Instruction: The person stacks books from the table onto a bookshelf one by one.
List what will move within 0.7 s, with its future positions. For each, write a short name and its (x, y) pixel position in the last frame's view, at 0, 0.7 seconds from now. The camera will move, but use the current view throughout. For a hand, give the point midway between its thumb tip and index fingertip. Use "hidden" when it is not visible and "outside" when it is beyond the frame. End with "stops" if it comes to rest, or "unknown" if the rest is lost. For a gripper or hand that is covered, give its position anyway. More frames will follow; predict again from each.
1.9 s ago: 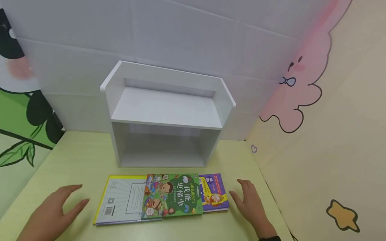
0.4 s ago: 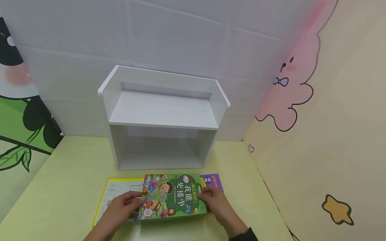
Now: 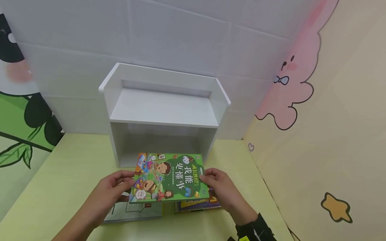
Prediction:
green cartoon book: (169, 177) (167, 131)
left hand: (131, 176) (127, 130)
right hand: (194, 175) (194, 133)

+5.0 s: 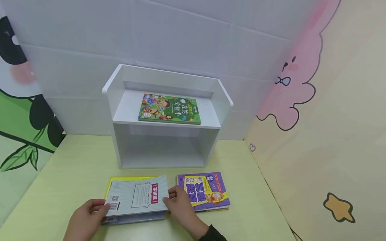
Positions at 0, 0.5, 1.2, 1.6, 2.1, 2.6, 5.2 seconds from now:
pale gray book with red label: (137, 196) (144, 189) (165, 153) (165, 150) (166, 153) stops
left hand: (103, 202) (111, 190) (136, 154) (139, 152) (139, 158) (139, 158) unknown
right hand: (159, 196) (167, 188) (182, 155) (182, 153) (180, 157) (180, 158) (153, 207)

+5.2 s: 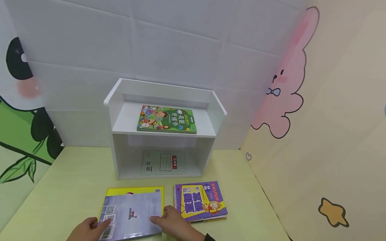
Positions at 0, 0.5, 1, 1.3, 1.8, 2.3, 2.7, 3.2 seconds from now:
lavender book with QR codes: (130, 215) (130, 216) (145, 210) (156, 205) (162, 172) (165, 158) (163, 161) (164, 162)
right hand: (150, 216) (153, 215) (168, 206) (177, 201) (179, 173) (179, 160) (176, 163) (177, 164)

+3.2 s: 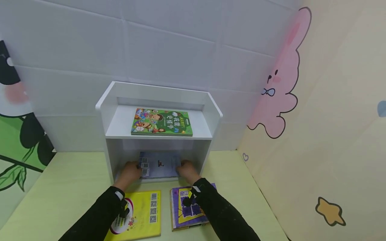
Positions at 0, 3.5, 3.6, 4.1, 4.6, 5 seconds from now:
yellow book: (133, 215) (130, 215) (134, 211) (154, 181) (160, 162) (160, 161)
right hand: (174, 166) (159, 204) (162, 201) (175, 174) (176, 159) (175, 159)

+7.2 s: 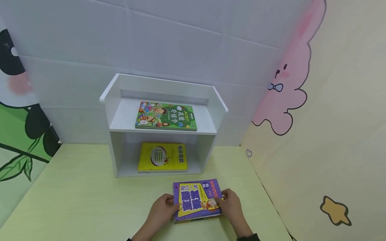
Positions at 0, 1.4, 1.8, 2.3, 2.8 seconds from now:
purple and yellow book: (198, 199) (179, 156) (170, 120) (169, 111) (169, 116)
left hand: (170, 201) (134, 151) (133, 117) (137, 109) (138, 113)
right hand: (212, 195) (199, 154) (189, 120) (185, 112) (186, 115)

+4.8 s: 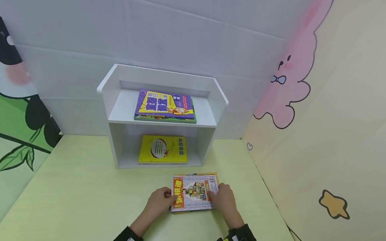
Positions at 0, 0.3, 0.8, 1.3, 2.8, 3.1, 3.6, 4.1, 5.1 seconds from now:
white comic book with orange title: (194, 193) (189, 192) (178, 189) (168, 180) (163, 149) stops
dark book with orange edge: (205, 174) (205, 174) (205, 174) (205, 174) (205, 174) (205, 174) (205, 174) (205, 174) (191, 192)
left hand: (169, 195) (162, 192) (151, 189) (140, 182) (139, 150) (138, 150) (144, 161) (159, 188) (161, 191)
right hand: (207, 191) (201, 190) (196, 185) (186, 175) (177, 148) (179, 148) (183, 163) (213, 180) (201, 188)

